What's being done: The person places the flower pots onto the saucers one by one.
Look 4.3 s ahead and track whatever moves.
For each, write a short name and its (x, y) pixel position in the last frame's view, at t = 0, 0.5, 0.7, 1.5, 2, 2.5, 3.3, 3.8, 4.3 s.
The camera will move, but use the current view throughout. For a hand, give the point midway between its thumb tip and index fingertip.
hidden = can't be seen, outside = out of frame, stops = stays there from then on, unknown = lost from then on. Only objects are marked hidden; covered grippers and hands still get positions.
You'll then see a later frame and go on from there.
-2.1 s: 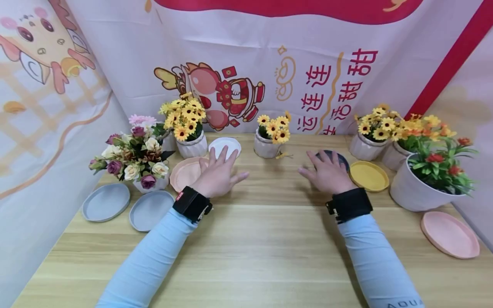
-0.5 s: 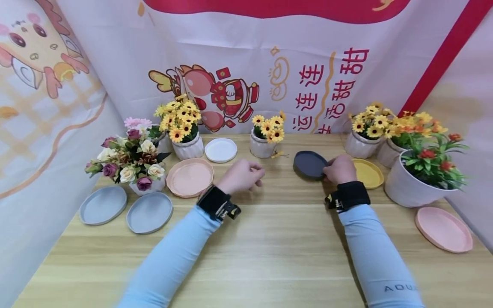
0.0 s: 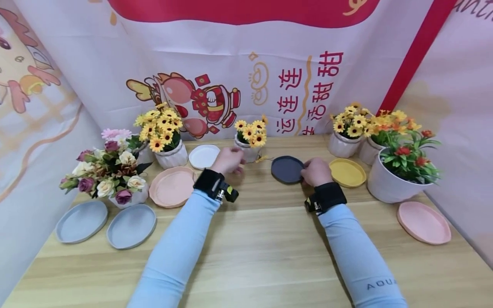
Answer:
small white pot of yellow daisies: (250, 143) (251, 143) (251, 143) (251, 143) (259, 138) (279, 143) (286, 150) (288, 152) (290, 154)
left hand: (240, 151) (235, 138) (236, 138) (247, 139) (255, 131) (272, 136) (277, 143) stops

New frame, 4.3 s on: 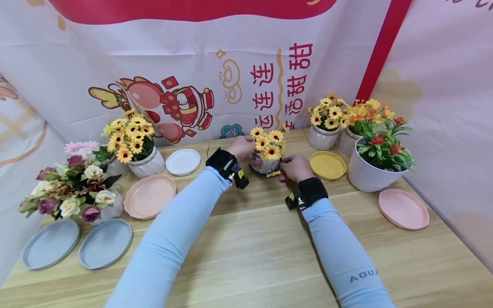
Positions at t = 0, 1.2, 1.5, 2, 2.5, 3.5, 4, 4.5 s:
yellow saucer: (327, 165) (327, 165) (327, 165) (327, 165) (326, 166) (282, 191) (235, 186) (222, 168)
left hand: (256, 144) (253, 144) (249, 145) (224, 166) (224, 193) (218, 191) (200, 179) (193, 175)
right hand: (276, 163) (276, 163) (286, 160) (312, 172) (320, 179) (277, 215) (231, 206) (219, 182)

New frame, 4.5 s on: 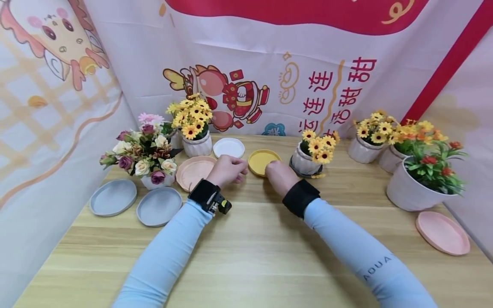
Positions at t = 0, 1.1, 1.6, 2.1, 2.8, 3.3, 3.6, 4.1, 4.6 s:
ribbed white pot of tall yellow daisies: (193, 126) (193, 126) (193, 127) (195, 126) (197, 124) (206, 115) (228, 110) (261, 122) (268, 131)
left hand: (244, 164) (205, 140) (185, 137) unknown
right hand: (266, 174) (273, 162) stops

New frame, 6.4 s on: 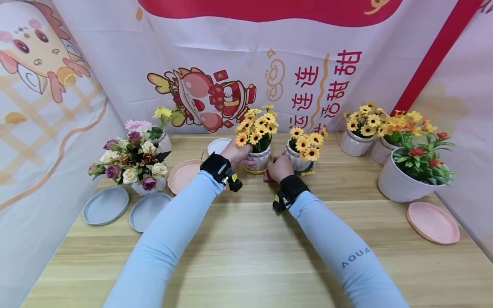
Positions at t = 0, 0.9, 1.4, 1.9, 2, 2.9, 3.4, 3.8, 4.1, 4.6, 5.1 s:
pink saucer: (433, 222) (433, 222) (433, 222) (433, 222) (431, 223) (415, 226) (356, 197) (341, 175) (338, 168) stops
left hand: (248, 143) (253, 191) (278, 211) (274, 210) (272, 208) (271, 205) (293, 196) (315, 178) (326, 174) (327, 171) (320, 167)
right hand: (265, 162) (314, 206) (428, 225) unknown

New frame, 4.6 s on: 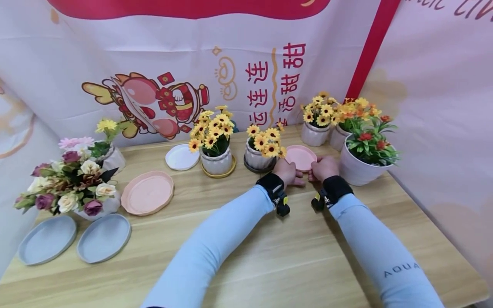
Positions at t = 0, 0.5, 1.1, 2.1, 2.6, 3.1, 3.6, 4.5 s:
ribbed white pot of yellow daisies: (318, 120) (318, 120) hidden (316, 114) (308, 128) (307, 138) stops
right hand: (309, 164) (315, 150) unknown

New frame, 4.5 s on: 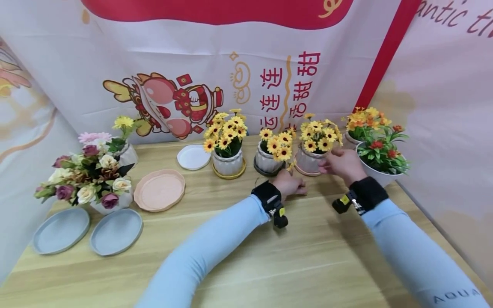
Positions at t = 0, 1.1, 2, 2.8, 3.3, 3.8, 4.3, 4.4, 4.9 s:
large peach scalloped saucer: (159, 190) (159, 190) (159, 190) (227, 199) (279, 196) (299, 192) (307, 196) stops
left hand: (294, 177) (181, 198) (160, 189) (186, 194) (243, 190) (272, 188) (281, 188) stops
right hand: (326, 153) (240, 199) (179, 182) (243, 189) (295, 190) (314, 189) (320, 192) (320, 191) (329, 187)

